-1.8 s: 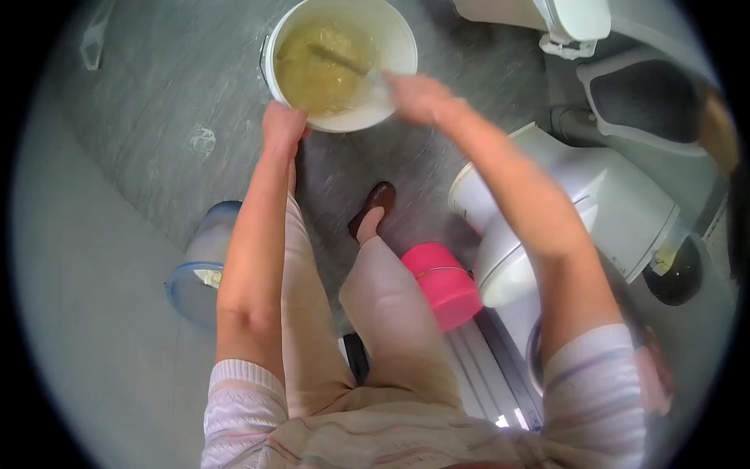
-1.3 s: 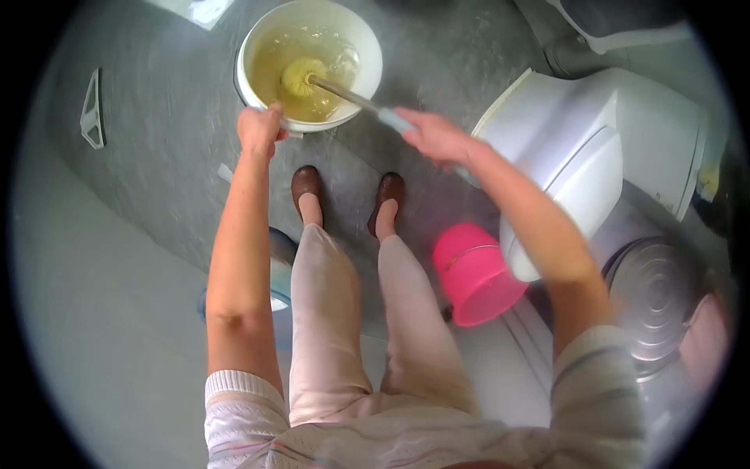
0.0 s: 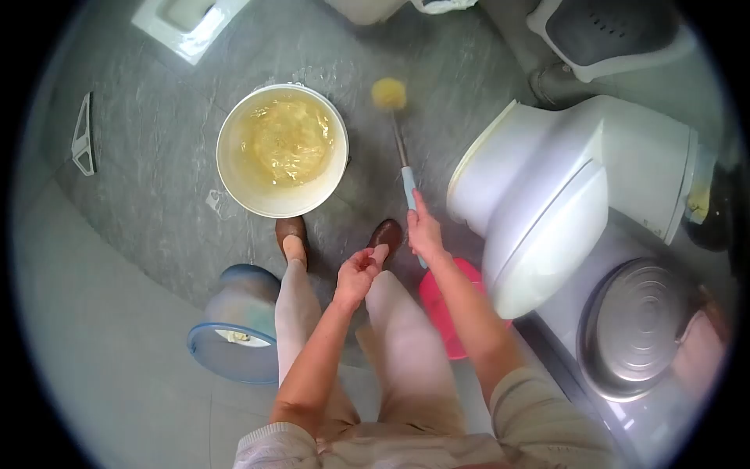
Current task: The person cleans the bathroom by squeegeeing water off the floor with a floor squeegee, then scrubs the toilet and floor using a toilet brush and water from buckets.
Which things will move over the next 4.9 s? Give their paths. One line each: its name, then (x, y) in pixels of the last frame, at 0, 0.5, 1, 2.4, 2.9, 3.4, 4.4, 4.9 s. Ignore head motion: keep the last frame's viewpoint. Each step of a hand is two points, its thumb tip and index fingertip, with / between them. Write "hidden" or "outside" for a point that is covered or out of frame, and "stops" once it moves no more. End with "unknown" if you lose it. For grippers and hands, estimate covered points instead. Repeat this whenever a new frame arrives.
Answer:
white bucket with yellow and blue label: (282, 150) (282, 150) (282, 150) (282, 150) (282, 150) (269, 146) (394, 119) (317, 231)
toilet brush with yellow bristles and pale blue handle: (407, 170) (428, 52) (434, 51) (426, 101) (399, 145) (407, 207) (441, 228) (411, 260)
left hand: (374, 265)/(371, 251) (381, 220)/(380, 208) (384, 203)/(384, 191) (390, 222)/(390, 211) (317, 211)/(312, 206) (266, 212)/(264, 204) (380, 150)/(369, 149) (305, 249)/(292, 247)
right hand: (412, 213)/(417, 191) (433, 92)/(440, 59) (442, 96)/(448, 65) (432, 150)/(431, 114) (409, 202)/(409, 162) (392, 260)/(407, 227) (422, 275)/(435, 244) (395, 305)/(408, 273)

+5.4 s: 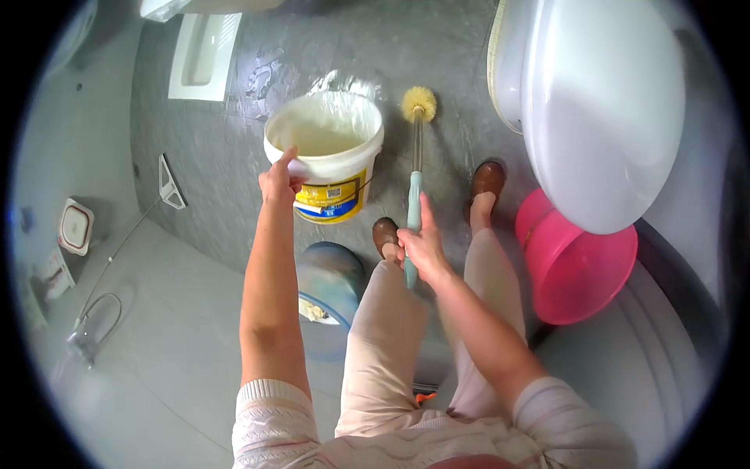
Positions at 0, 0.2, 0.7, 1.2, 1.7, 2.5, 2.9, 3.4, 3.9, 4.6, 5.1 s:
white bucket with yellow and blue label: (325, 155) (319, 138) (329, 176) (312, 154) (310, 184) (287, 143) (295, 160) (308, 180) stops
toilet brush with yellow bristles and pale blue handle: (416, 182) (414, 184) (421, 179) (423, 169) (411, 157) (412, 162) (397, 155) (472, 95) (490, 93) (478, 81) (481, 57)
left hand: (294, 148)/(294, 164) (288, 151)/(290, 164) (298, 183)/(295, 195) (268, 158)/(275, 173) (274, 188)/(281, 203) (257, 171)/(263, 178) (272, 206)/(277, 205) (317, 224)/(322, 222) (402, 234)/(407, 225) (411, 223)/(419, 216) (411, 219)/(418, 212)
right hand: (404, 235)/(424, 198) (403, 237)/(422, 198) (408, 233)/(429, 195) (411, 222)/(431, 183) (406, 208)/(423, 172) (410, 214)/(424, 176) (398, 210)/(411, 169) (474, 123)/(484, 104) (492, 124)/(502, 100) (483, 117)/(491, 92) (484, 92)/(494, 64)

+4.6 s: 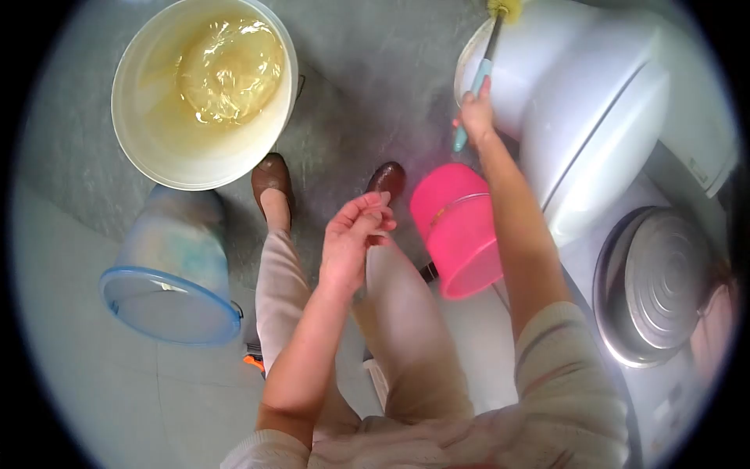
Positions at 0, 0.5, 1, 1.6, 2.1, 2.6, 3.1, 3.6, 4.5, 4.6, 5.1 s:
white bucket with yellow and blue label: (206, 91) (206, 91) (206, 91) (206, 91) (206, 91) (206, 91) (197, 99) (236, 141) (230, 125) (221, 131) (194, 111)
toilet brush with yellow bristles and pale blue handle: (484, 68) (497, 48) (481, 62) (442, 146) (398, 57) (356, 160) (381, 162) (406, 174) (422, 137) (420, 135) (389, 156)
left hand: (377, 213)/(380, 201) (381, 209)/(384, 197) (377, 202)/(381, 190) (380, 205)/(386, 193) (370, 208)/(376, 194) (247, 191)/(249, 186) (208, 179)/(209, 167) (187, 117)/(179, 134) (167, 125)/(169, 147) (163, 104)/(161, 128) (138, 128)/(145, 148)
right hand: (467, 104)/(485, 84) (477, 78)/(501, 61) (458, 93)/(480, 77) (433, 190)/(450, 162) (405, 115)/(413, 75) (349, 224)/(367, 189) (370, 218)/(382, 187) (392, 227)/(399, 193) (411, 193)/(416, 160) (407, 187)/(413, 156) (377, 200)/(385, 173)

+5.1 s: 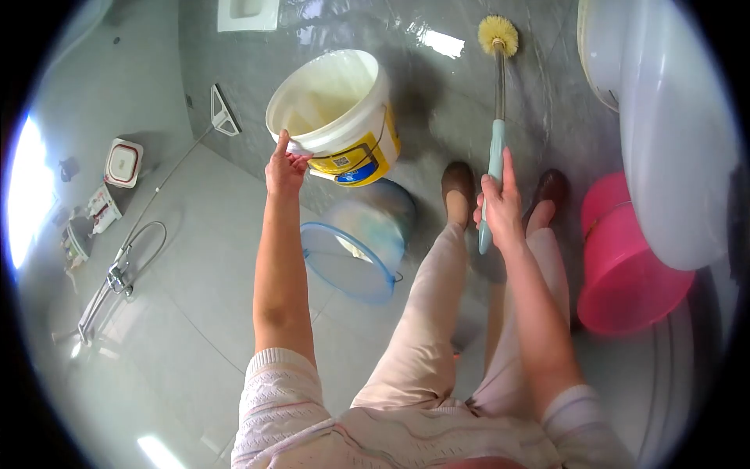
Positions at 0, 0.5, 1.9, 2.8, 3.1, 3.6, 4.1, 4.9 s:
white bucket with yellow and blue label: (334, 118) (358, 118) (314, 96) (318, 116) stops
toilet brush with yellow bristles and pale blue handle: (498, 130) (487, 83) (455, 81) outside outside outside outside (358, 57)
left hand: (283, 130)/(295, 142) (298, 109)/(305, 125) (307, 152)/(311, 146) (400, 118)/(410, 109) (392, 119)/(401, 110) (378, 122)/(388, 113) (358, 136)/(369, 125) (351, 162)/(366, 163)
right hand: (486, 178)/(505, 153) (471, 147)/(501, 113) (442, 157)/(476, 110) outside outside outside outside (381, 107)/(387, 67)

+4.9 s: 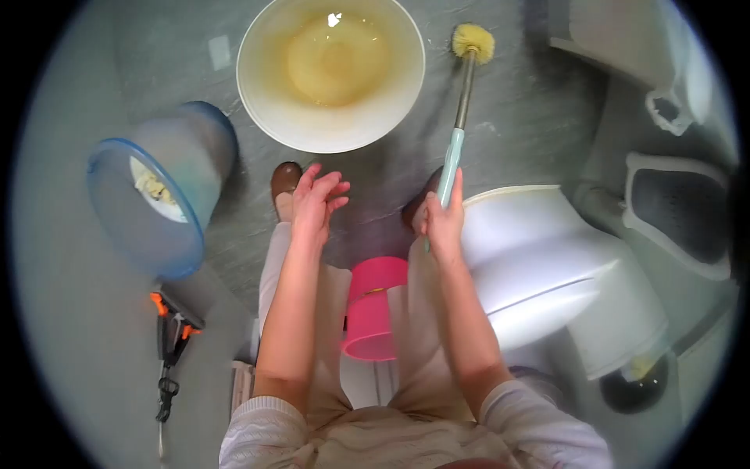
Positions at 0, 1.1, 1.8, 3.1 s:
white bucket with yellow and blue label: (332, 68) (322, 97) (337, 78) (240, 17)
toilet brush with yellow bristles and pale blue handle: (457, 134) (483, 139) (486, 145) (517, 142)
left hand: (334, 177)/(319, 167) (324, 36)/(297, 57) (373, 12)/(330, 22) (215, 45)/(207, 50)
right hand: (430, 195)/(457, 170) (454, 192)/(467, 167) (462, 192)/(474, 170) (500, 176)/(510, 160)

